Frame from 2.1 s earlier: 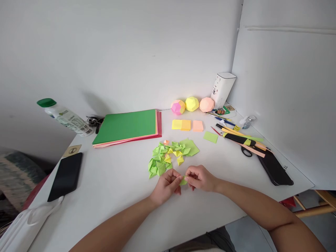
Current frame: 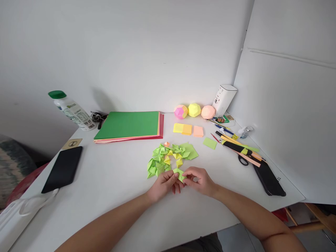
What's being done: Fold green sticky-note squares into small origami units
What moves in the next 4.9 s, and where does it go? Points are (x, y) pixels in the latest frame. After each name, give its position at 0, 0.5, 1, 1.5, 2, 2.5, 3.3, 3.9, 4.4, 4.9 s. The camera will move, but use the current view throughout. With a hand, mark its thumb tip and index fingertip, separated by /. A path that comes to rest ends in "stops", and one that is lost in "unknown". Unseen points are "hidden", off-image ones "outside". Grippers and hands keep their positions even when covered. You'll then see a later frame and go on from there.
left hand: (180, 173)/(180, 183) (179, 172)/(178, 180) (181, 173)/(178, 183) (182, 176)/(185, 177) (183, 177)/(184, 173) (182, 181)/(183, 168) (183, 179)/(181, 184) (183, 179)/(178, 183) stops
right hand: (185, 181)/(183, 178) (183, 186)/(180, 181) (183, 181)/(181, 183) (186, 180)/(183, 185) (184, 179)/(183, 183) (183, 178)/(182, 178) (182, 177)/(185, 179) (184, 182)/(185, 184) (186, 182)/(188, 184) (185, 182)/(185, 183)

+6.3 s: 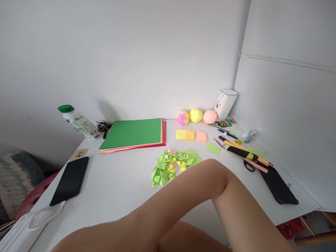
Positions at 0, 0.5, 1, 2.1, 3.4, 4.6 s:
small green origami unit: hidden hidden (127, 205) (186, 181) (188, 185) (185, 187)

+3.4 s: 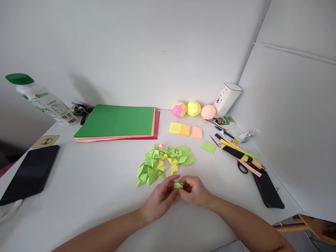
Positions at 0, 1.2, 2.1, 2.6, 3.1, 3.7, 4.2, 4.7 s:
left hand: (178, 189)/(180, 177) (181, 195)/(181, 177) (177, 182)/(174, 189) (179, 184)/(177, 190) (181, 187)/(177, 196) (179, 190)/(174, 196) (177, 189)/(172, 194) (178, 183)/(174, 196)
right hand: (180, 192)/(182, 192) (180, 187)/(183, 187) (183, 189)/(174, 187) (182, 188)/(178, 189) (182, 189)/(182, 188) (183, 191)/(186, 190) (185, 189)/(180, 188) (184, 190)/(180, 192)

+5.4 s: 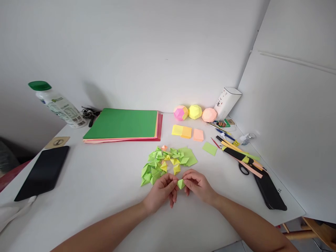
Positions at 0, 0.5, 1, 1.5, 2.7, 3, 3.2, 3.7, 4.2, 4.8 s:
pile of green and yellow origami units: (161, 164) (161, 161) (152, 147) (145, 156) stops
green sticky-note square: hidden hidden (185, 157) (183, 156) (167, 176) (170, 183) (170, 181) (169, 181) (169, 178) (169, 182)
loose stack of green sticky-note squares: (189, 157) (189, 157) (189, 157) (184, 157) (185, 154) (187, 154) (188, 154) (190, 154) (196, 153) (196, 155)
left hand: (179, 179)/(176, 183) (175, 184)/(176, 168) (151, 160)/(150, 145) (172, 183)/(177, 169) (171, 169)/(174, 171) (174, 174)/(174, 180) (174, 173)/(174, 179) (173, 173)/(175, 178) (172, 171)/(174, 176) (167, 166)/(177, 183)
right hand: (186, 180)/(183, 184) (179, 176)/(177, 163) (151, 158)/(153, 149) (185, 166)/(182, 159) (176, 182)/(172, 167) (180, 173)/(178, 163) (187, 167)/(184, 161) (180, 175)/(177, 163) (186, 170)/(182, 161) (179, 185)/(172, 185)

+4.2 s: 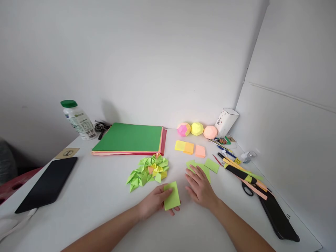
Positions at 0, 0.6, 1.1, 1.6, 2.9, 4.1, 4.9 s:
green sticky-note square: (171, 195) (172, 200) (173, 201) (173, 201) (177, 202) stops
left hand: (175, 187)/(176, 193) (171, 182)/(179, 201) (175, 193)/(178, 201) (174, 189)/(182, 201) (180, 202)/(180, 207) (178, 196)/(178, 206) (179, 204)/(179, 208)
right hand: (188, 187)/(184, 177) (181, 203)/(174, 203) (183, 209)/(176, 204) (177, 220)/(177, 204) (183, 202)/(182, 195) (181, 200)/(186, 206) (183, 200)/(188, 205)

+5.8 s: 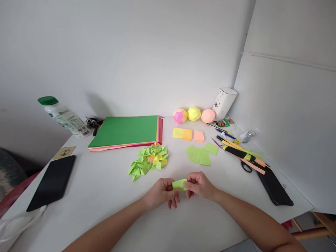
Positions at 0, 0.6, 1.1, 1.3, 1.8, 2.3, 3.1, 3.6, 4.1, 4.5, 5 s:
left hand: (182, 190)/(179, 195) (182, 190)/(178, 194) (182, 186)/(178, 192) (179, 180)/(178, 188) (177, 179)/(179, 188) (181, 183)/(179, 187) (183, 191)/(180, 193) (182, 193)/(179, 194) (181, 190)/(179, 191) (181, 188)/(180, 189) (181, 187)/(180, 188)

